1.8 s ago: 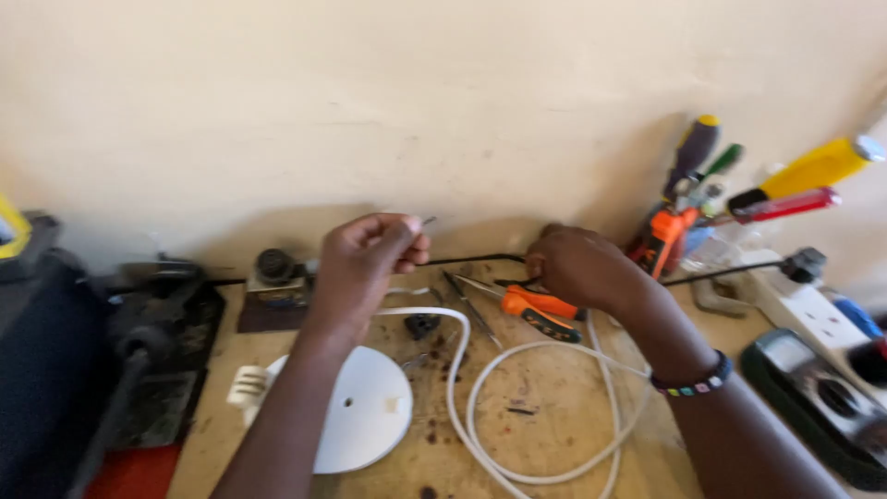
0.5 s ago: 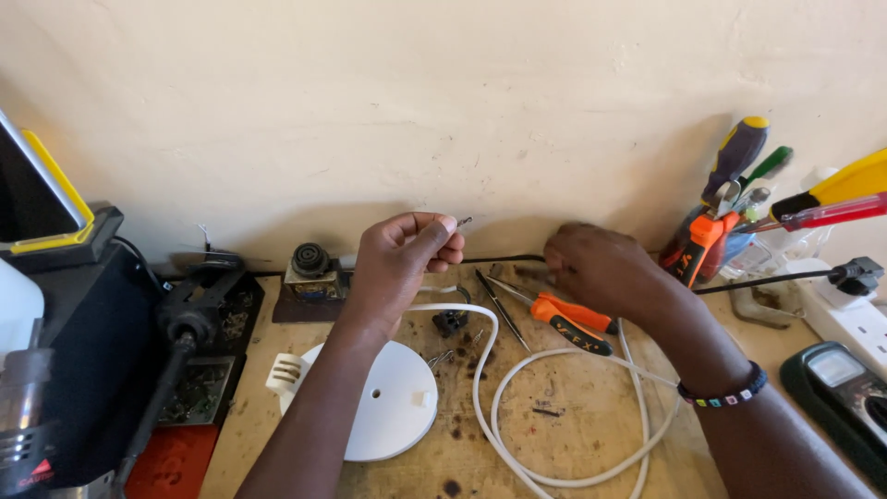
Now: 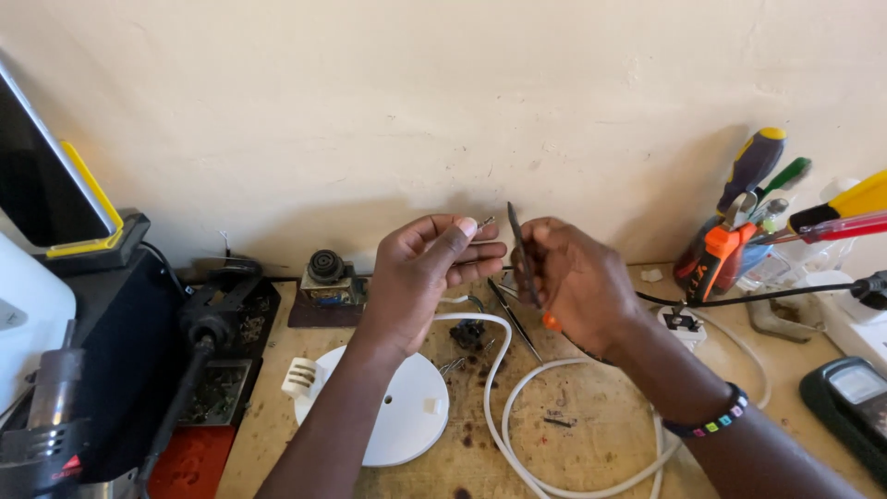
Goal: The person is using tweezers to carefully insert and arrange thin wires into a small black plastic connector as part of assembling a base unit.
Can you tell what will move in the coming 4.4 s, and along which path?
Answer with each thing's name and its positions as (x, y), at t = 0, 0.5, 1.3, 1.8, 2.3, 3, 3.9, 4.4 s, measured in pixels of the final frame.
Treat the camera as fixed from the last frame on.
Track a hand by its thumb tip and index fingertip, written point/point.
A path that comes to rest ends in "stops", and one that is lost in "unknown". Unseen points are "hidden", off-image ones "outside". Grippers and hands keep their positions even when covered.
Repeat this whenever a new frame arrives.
orange-handled needle-nose pliers: (535, 281) (530, 253) (512, 263) (506, 254) (503, 250) (524, 266) (522, 267) (527, 254)
small metal contact strip: (486, 223) (487, 227) (487, 234) (485, 234) (484, 232) (498, 239) stops
left hand: (473, 225)/(483, 230) (475, 228)/(482, 234) (476, 237)/(475, 240) (479, 236)/(480, 241) (482, 236)/(482, 240) (496, 243)/(493, 244) (494, 243)/(497, 238) (488, 245)/(492, 246)
right hand: (537, 238)/(518, 238) (515, 247)/(506, 253) (505, 266)/(499, 277) (499, 263)/(511, 273) (500, 263)/(506, 270) (496, 289)/(522, 286) (486, 298)/(508, 298) (523, 257)/(540, 259)

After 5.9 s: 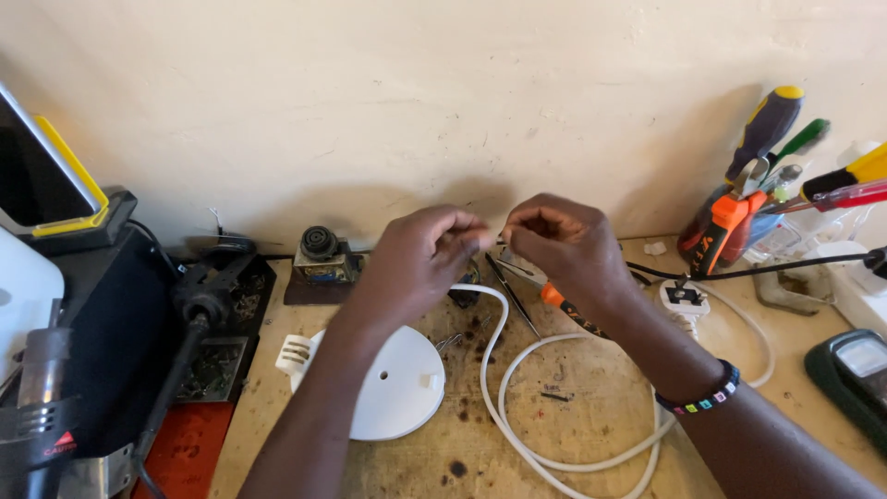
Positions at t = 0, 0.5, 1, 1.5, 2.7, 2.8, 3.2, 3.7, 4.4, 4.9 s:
black plastic connector on white power cord: (464, 291) (469, 292) (470, 256) (479, 214) (447, 216) (447, 217) (458, 220) (469, 227) (484, 227) (490, 225)
left hand: (489, 237)/(488, 233) (480, 319)/(465, 287) (466, 262)/(478, 242) (491, 246)/(474, 200) (441, 210)/(458, 181) (443, 211)/(458, 182) (456, 214)/(462, 188) (470, 216)/(475, 197) (482, 223)/(485, 204) (489, 229)/(490, 207)
right hand: (507, 234)/(503, 233) (492, 272)/(482, 271) (498, 260)/(497, 260) (475, 248)/(483, 248) (500, 248)/(515, 252) (500, 241)/(511, 229) (498, 231)/(494, 223) (511, 233)/(504, 225) (516, 228)/(511, 215) (506, 230)/(503, 219)

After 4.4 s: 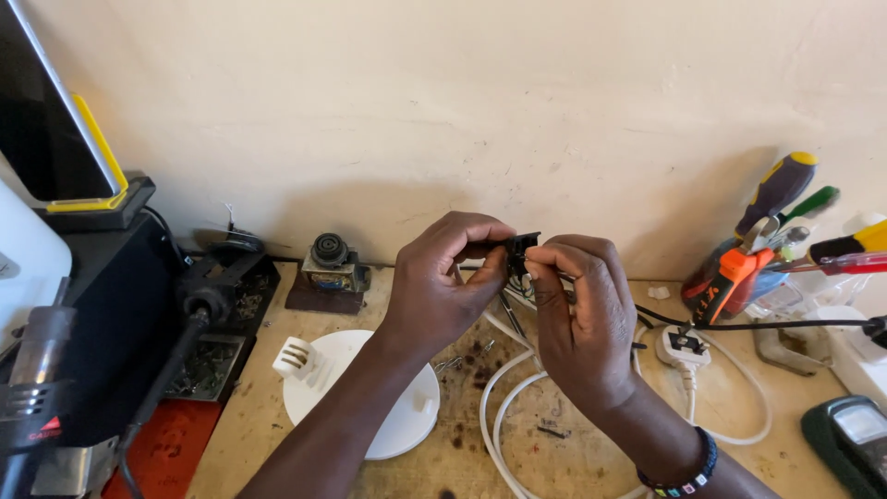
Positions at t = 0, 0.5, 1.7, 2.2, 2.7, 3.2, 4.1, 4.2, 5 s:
black plastic connector on white power cord: (518, 252) (524, 251) (520, 244) (487, 232) (479, 227) (484, 229) (499, 244) stops
black and silver tweezers: (511, 316) (511, 316) (511, 316) (511, 316) (506, 303) (599, 220) (577, 282) (581, 284) (565, 299)
left hand: (503, 248)/(510, 230) (510, 255)/(515, 233) (510, 247)/(511, 231) (475, 242)/(476, 219) (464, 235)/(465, 215) (469, 234)/(474, 209) (481, 244)/(493, 223) (482, 245)/(494, 224) (488, 245)/(498, 223)
right hand: (539, 256)/(536, 244) (529, 257)/(528, 246) (525, 254)/(519, 268) (596, 221)/(589, 219) (520, 329)/(527, 320) (565, 242)/(559, 237) (544, 269)/(538, 267) (543, 268)/(539, 267) (529, 282)/(532, 274)

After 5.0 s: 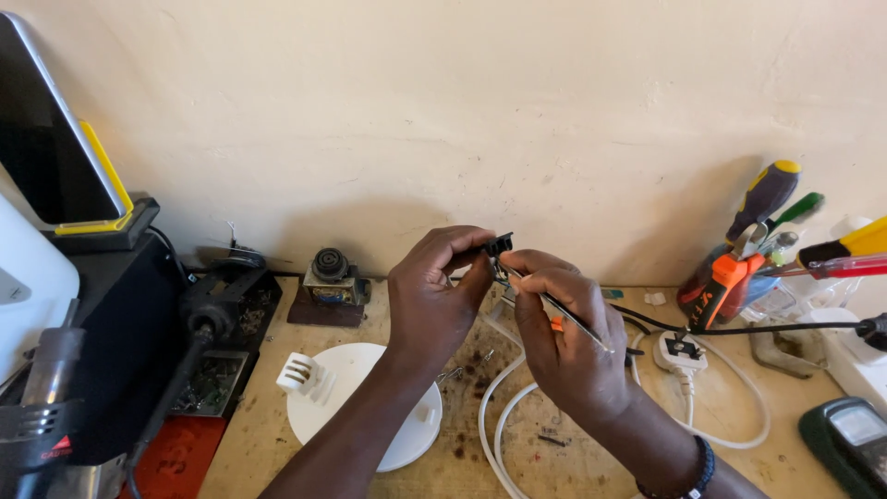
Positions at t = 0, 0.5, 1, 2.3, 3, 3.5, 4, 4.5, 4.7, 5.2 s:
black and silver tweezers: (556, 306) (548, 316) (561, 307) (547, 325) (542, 329) (544, 338) (552, 340) (537, 339) (535, 348) (536, 350)
left hand: (485, 254)/(494, 233) (497, 258)/(494, 236) (481, 250)/(490, 231) (482, 254)/(484, 235) (480, 251)/(474, 242) (475, 257)/(477, 248) (481, 248)/(478, 241) (477, 254)/(472, 236) (479, 254)/(471, 240) (482, 254)/(478, 247)
right hand: (524, 290)/(527, 282) (517, 297)/(518, 292) (521, 296)/(530, 287) (519, 305)/(516, 302) (514, 311)/(516, 304) (511, 317)/(514, 312) (506, 325)/(507, 307) (501, 320)/(510, 313) stops

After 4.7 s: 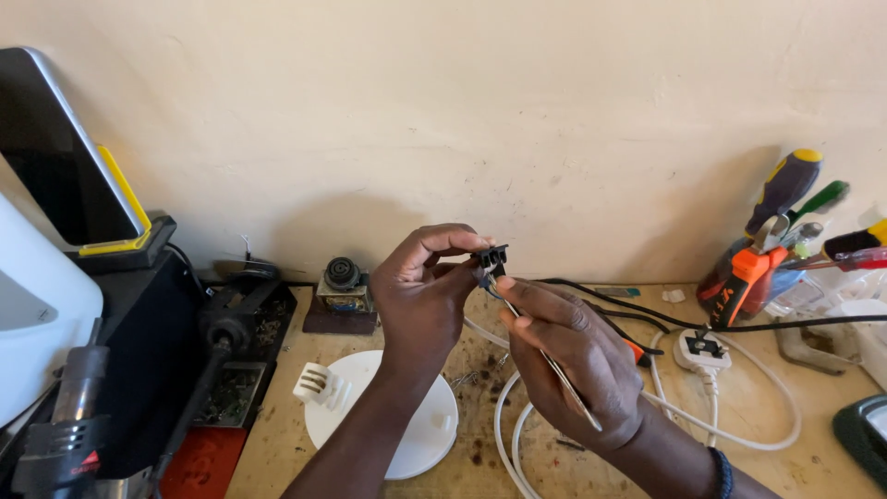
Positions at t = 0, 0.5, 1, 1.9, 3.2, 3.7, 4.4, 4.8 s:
black plastic connector on white power cord: (492, 261) (499, 264) (501, 265) (496, 263) (504, 266) (502, 238) (500, 249) (499, 251)
left hand: (488, 259)/(479, 246) (491, 258)/(486, 252) (489, 258)/(488, 249) (480, 257)/(483, 247) (489, 255)/(492, 251) (491, 247)/(480, 226) (486, 251)/(491, 232) (486, 253)/(487, 235)
right hand: (509, 324)/(518, 322) (509, 323)/(522, 323) (508, 327)/(520, 326) (514, 330)/(520, 328) (519, 334)/(534, 328) (527, 327)/(534, 316) (522, 317)/(525, 309) (523, 316)/(531, 310)

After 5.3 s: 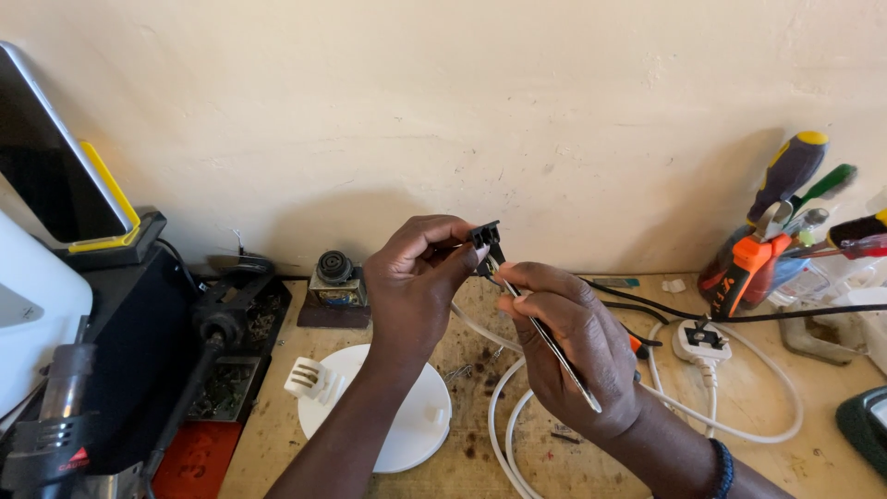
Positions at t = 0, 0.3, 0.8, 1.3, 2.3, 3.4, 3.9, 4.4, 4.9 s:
black plastic connector on white power cord: (486, 241) (493, 246) (499, 251) (496, 248) (465, 262) (434, 231) (378, 202) (351, 197) (422, 213)
black and silver tweezers: (545, 335) (547, 340) (545, 349) (543, 349) (565, 232) (594, 302) (558, 254) (395, 287) (515, 246)
left hand: (477, 250)/(471, 229) (482, 246)/(482, 232) (486, 253)/(489, 236) (490, 252)/(486, 234) (463, 272)/(460, 242) (422, 241)/(425, 215) (378, 210)/(359, 191) (345, 203)/(334, 186) (419, 217)/(407, 194)
right hand: (514, 307)/(518, 302) (511, 309)/(516, 303) (526, 312)/(512, 304) (520, 316)/(509, 301) (543, 262)/(538, 263) (587, 324)/(617, 321) (557, 273)/(555, 278) (412, 290)/(388, 282) (506, 270)/(506, 270)

